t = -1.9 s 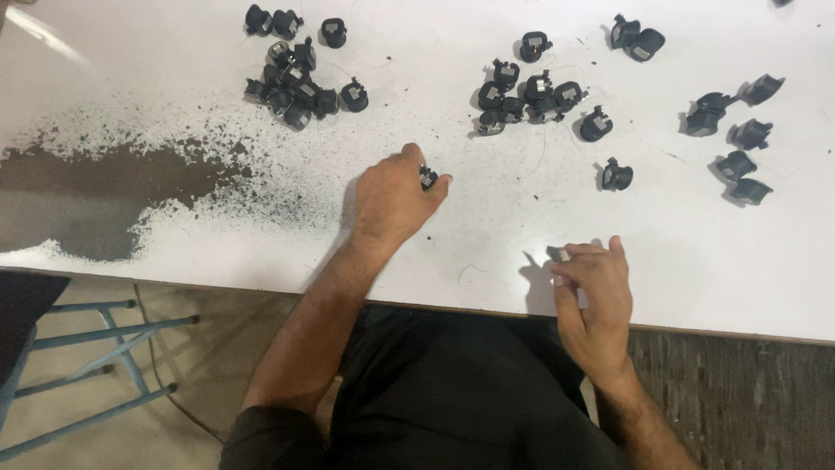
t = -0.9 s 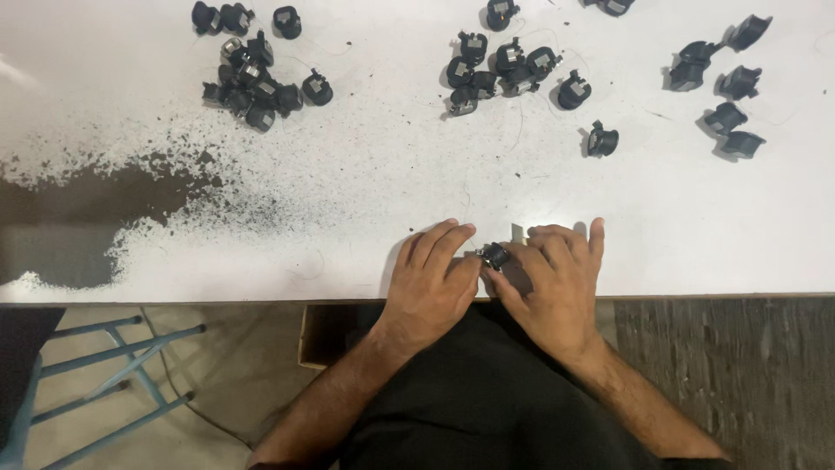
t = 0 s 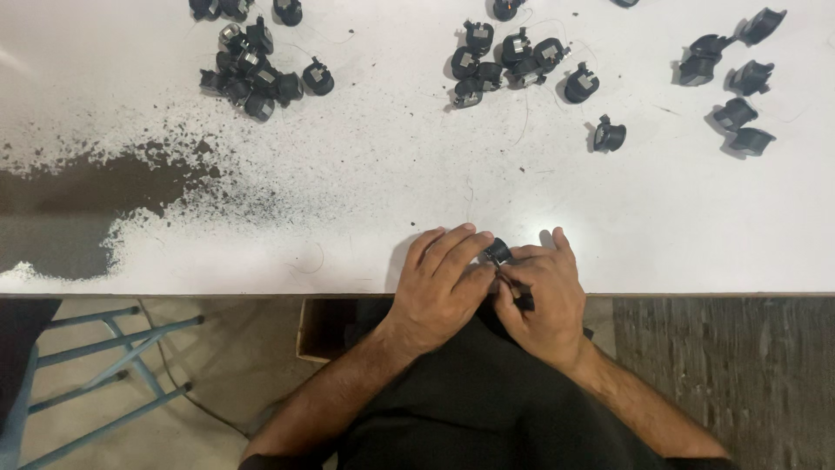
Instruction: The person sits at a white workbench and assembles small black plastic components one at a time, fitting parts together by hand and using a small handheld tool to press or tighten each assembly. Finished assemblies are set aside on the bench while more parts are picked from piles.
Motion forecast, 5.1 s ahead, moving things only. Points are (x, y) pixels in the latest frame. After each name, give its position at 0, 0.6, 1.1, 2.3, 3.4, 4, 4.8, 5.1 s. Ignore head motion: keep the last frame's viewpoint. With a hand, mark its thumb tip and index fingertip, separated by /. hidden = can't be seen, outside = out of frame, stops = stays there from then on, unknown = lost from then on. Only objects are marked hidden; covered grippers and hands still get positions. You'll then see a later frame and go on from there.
small handheld blade tool: (514, 287) (511, 291) (512, 286) (508, 234) (503, 242) (506, 241) (515, 283) (515, 288)
left hand: (488, 270)/(485, 265) (477, 263)/(478, 253) (480, 262)/(486, 248) (467, 264)/(464, 257) (465, 273)/(462, 268) (475, 259)/(471, 253) (481, 262)/(471, 260) (483, 264)/(473, 262)
right hand: (500, 280)/(507, 269) (502, 283)/(504, 281) (503, 278)/(503, 274) (489, 276)/(502, 246) (485, 287)/(495, 258) (486, 284)/(498, 259) (505, 280)/(510, 270) (505, 282)/(510, 275)

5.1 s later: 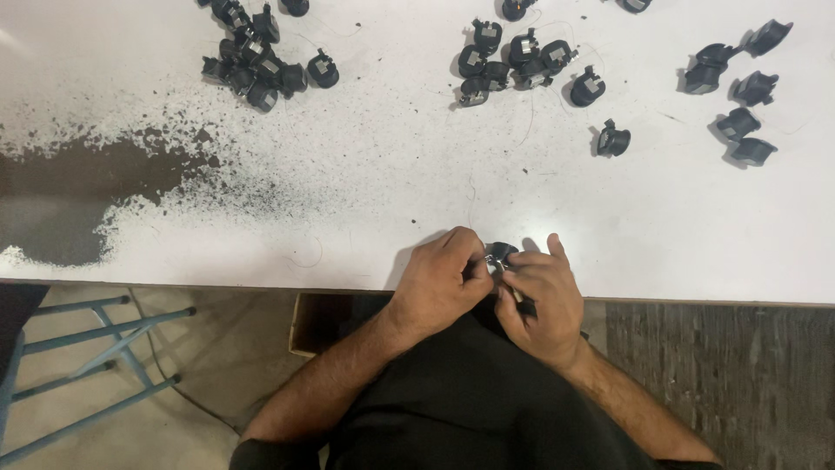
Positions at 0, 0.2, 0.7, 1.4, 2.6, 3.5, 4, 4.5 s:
small handheld blade tool: (513, 290) (512, 290) (546, 223) (605, 182) (510, 283) (503, 287) (508, 272) (518, 229)
black plastic bobbin: (500, 256) (498, 256) (752, 96) stops
black plastic bobbin: (587, 89) (587, 89) (587, 89) (526, 193) (495, 248) stops
left hand: (481, 265)/(472, 262) (478, 264)/(470, 262) (501, 205)/(492, 195) (525, 215)/(513, 193) (476, 264)/(475, 254) (475, 264)/(477, 256) (466, 260)/(464, 247) (470, 259)/(468, 251)
right hand: (502, 283)/(509, 276) (502, 283)/(506, 277) (569, 226)/(572, 213) (611, 205)/(600, 193) (501, 282)/(510, 272) (498, 287)/(506, 286) (511, 279)/(510, 274) (491, 269)/(505, 241)

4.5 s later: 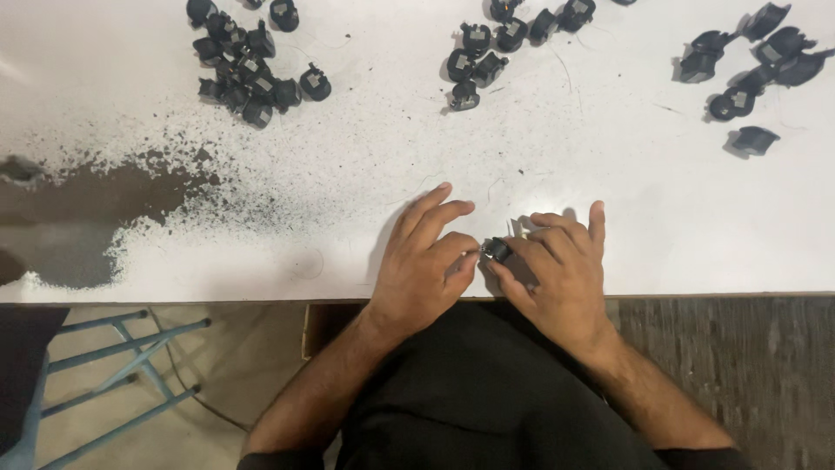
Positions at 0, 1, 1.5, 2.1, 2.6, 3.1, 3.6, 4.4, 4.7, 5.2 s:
small handheld blade tool: (519, 228) (511, 292) (515, 295) (576, 220) (518, 218) (524, 279) (524, 288) (517, 288) (518, 287) (523, 222)
black plastic bobbin: (494, 249) (497, 259) (499, 260) (674, 93) stops
black plastic bobbin: (463, 97) (463, 97) (463, 97) (464, 73) (503, 246) stops
left hand: (473, 261)/(470, 253) (482, 272)/(468, 268) (483, 270)/(472, 267) (472, 128)/(471, 81) (484, 262)/(494, 244) (482, 265)/(481, 257) (497, 271)/(491, 267) (485, 265)/(491, 253) (485, 265)/(490, 253) (477, 263)/(473, 238)
right hand: (495, 269)/(507, 241) (500, 289)/(509, 279) (506, 290)/(512, 284) (580, 236)/(584, 225) (501, 272)/(514, 234) (518, 280)/(528, 268) (509, 279)/(515, 270) (510, 283)/(512, 281) (510, 277)/(509, 274) (502, 273)/(519, 239)

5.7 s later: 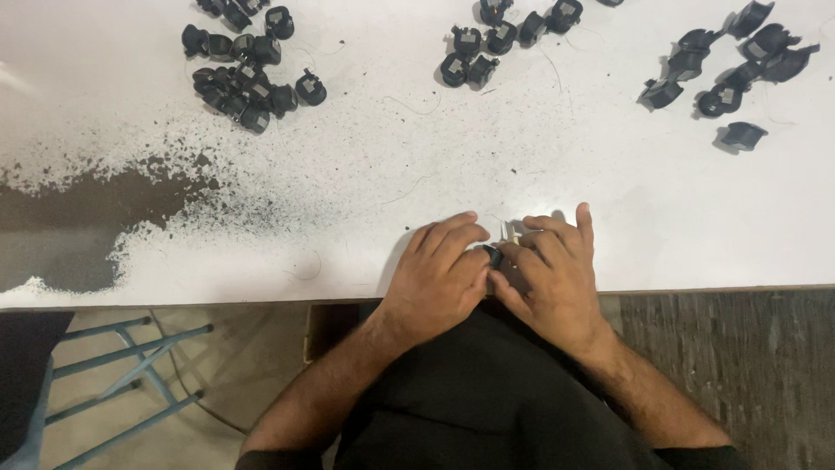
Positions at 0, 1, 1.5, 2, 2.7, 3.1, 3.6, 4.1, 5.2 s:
small handheld blade tool: (510, 232) (519, 287) (520, 287) (581, 216) (514, 223) (536, 241) (519, 287) (515, 293) (513, 233)
black plastic bobbin: (491, 257) (498, 253) (498, 253) (652, 110) stops
black plastic bobbin: (454, 69) (454, 69) (454, 69) (454, 67) (498, 246) (493, 251) (490, 256) (488, 259) (495, 257)
left hand: (481, 268)/(480, 260) (484, 265)/(472, 263) (490, 267)/(477, 261) (467, 84)/(456, 40) (480, 263)/(472, 224) (485, 266)/(484, 259) (480, 272)/(477, 272) (484, 271)/(478, 267) (483, 255)/(479, 251)
right hand: (494, 276)/(504, 248) (510, 285)/(514, 277) (510, 282)/(511, 274) (583, 229)/(584, 217) (495, 265)/(510, 235) (513, 276)/(523, 253) (507, 286)/(510, 276) (503, 289)/(508, 279) (500, 278)/(507, 244)

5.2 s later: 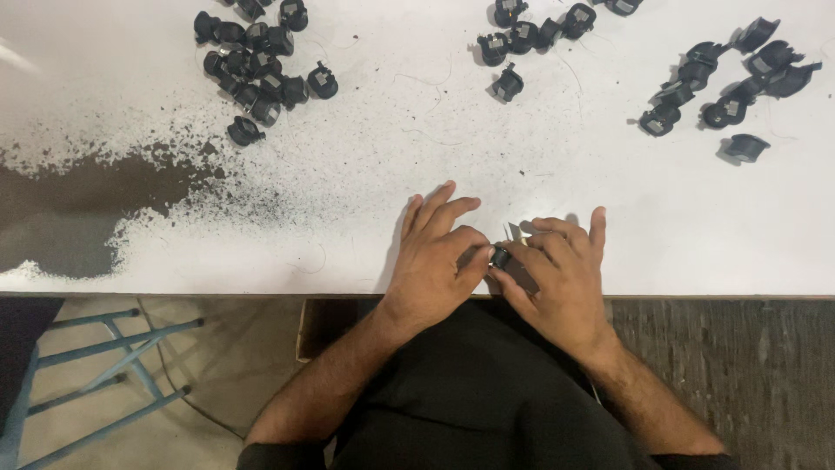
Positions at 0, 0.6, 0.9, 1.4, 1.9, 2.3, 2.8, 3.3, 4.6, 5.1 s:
small handheld blade tool: (515, 235) (515, 241) (520, 238) (513, 298) (598, 226) (579, 238) (584, 231) (576, 220) (550, 206) (517, 253)
black plastic bobbin: (500, 257) (501, 262) (500, 258) (503, 261) (705, 136) stops
bunch of black plastic bobbins: (524, 38) (524, 38) (524, 38) (524, 38) (524, 38) outside (492, 57) (424, 174) (411, 193) (411, 193)
black plastic bobbin: (610, 5) (610, 5) (610, 5) (610, 5) (610, 5) (610, 5) (610, 5) (610, 5) (517, 233) (502, 268)
left hand: (486, 256)/(481, 252) (482, 273)/(480, 267) (472, 270)/(468, 263) (485, 275)/(476, 271) (494, 183)/(478, 134) (630, 39)/outside (519, 104)/(530, 60) (477, 215)/(468, 160) (501, 242)/(510, 218) (483, 285)/(482, 272)
right hand: (500, 279)/(509, 246) (493, 286)/(505, 260) (500, 281)/(510, 251) (506, 292)/(511, 284) (581, 230)/(596, 214) (575, 248)/(589, 231) (577, 240)/(595, 219) (572, 230)/(586, 210) (518, 253)/(535, 218) (492, 288)/(510, 263)

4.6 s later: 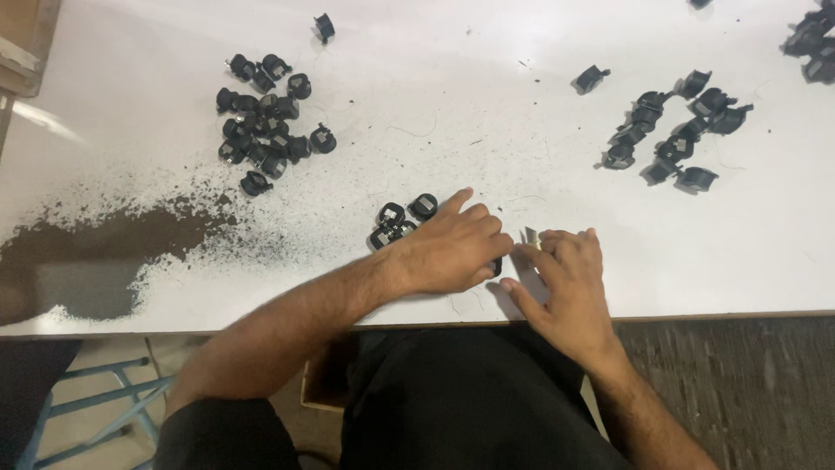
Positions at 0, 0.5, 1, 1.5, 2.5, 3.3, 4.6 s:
small handheld blade tool: (534, 240) (507, 285) (508, 324) (505, 332) (499, 336) (496, 339) (511, 268)
black plastic bobbin: (494, 264) (485, 299) (483, 298) (480, 295) (476, 298) stops
left hand: (491, 275)/(498, 252) (475, 317)/(474, 304) (475, 316)/(471, 310) (476, 310)/(472, 304) (468, 321)/(460, 312) (467, 313)/(458, 316) (459, 303)/(455, 289)
right hand: (507, 285)/(521, 252) (486, 320)/(500, 294) (502, 329)/(511, 316) (494, 326)/(500, 319) (486, 329)/(489, 320) (483, 331)/(487, 325) (490, 318)/(498, 286)

